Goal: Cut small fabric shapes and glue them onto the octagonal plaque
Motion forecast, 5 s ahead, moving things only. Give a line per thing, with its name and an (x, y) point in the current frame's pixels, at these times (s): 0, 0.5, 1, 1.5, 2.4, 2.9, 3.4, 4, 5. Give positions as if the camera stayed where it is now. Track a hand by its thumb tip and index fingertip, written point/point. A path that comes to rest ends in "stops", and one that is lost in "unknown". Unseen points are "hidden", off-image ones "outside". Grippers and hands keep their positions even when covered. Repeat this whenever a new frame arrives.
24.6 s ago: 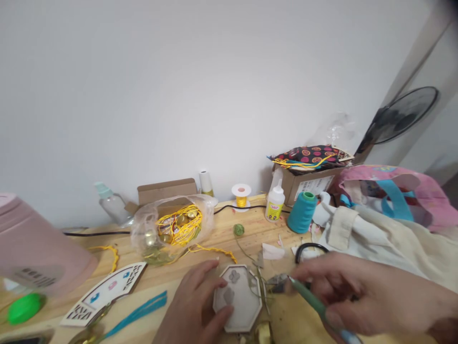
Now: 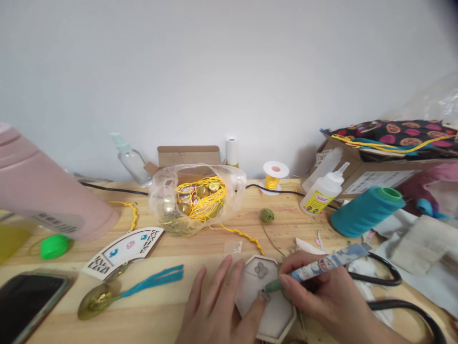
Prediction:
left hand: (244, 323)/(264, 299) (246, 322)/(260, 296) (249, 316)/(262, 296) (251, 321)/(253, 293) (246, 312)/(256, 302) (249, 321)/(255, 305) (251, 325)/(255, 306) (255, 323)/(255, 308) (250, 318)/(255, 304)
right hand: (280, 272)/(280, 281) (279, 273)/(281, 281) (280, 272)/(281, 277) (283, 268)/(288, 278) (280, 280)/(278, 290) (282, 280)/(280, 288) (282, 279)/(281, 289) (282, 280)/(279, 288) (282, 283)/(281, 290)

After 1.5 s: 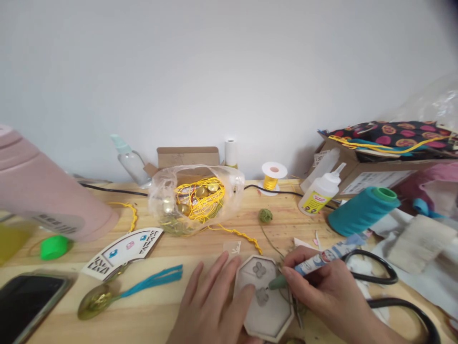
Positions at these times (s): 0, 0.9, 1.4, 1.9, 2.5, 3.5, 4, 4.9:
blue patterned pen with green tip: (315, 263) (313, 275) (313, 274) (313, 273) (312, 273) (312, 273) (314, 271) (314, 270)
left hand: (250, 320)/(251, 292) (244, 311)/(255, 301) (247, 320)/(254, 304) (249, 324)/(254, 305) (253, 321)/(253, 307) (249, 317)/(253, 303) (246, 315)/(254, 304) (246, 303)/(260, 301)
right hand: (281, 267)/(285, 277) (277, 279)/(276, 289) (279, 279)/(278, 287) (279, 278)/(279, 288) (279, 279)/(277, 287) (280, 282)/(279, 289) (282, 278)/(283, 288) (281, 279)/(282, 288)

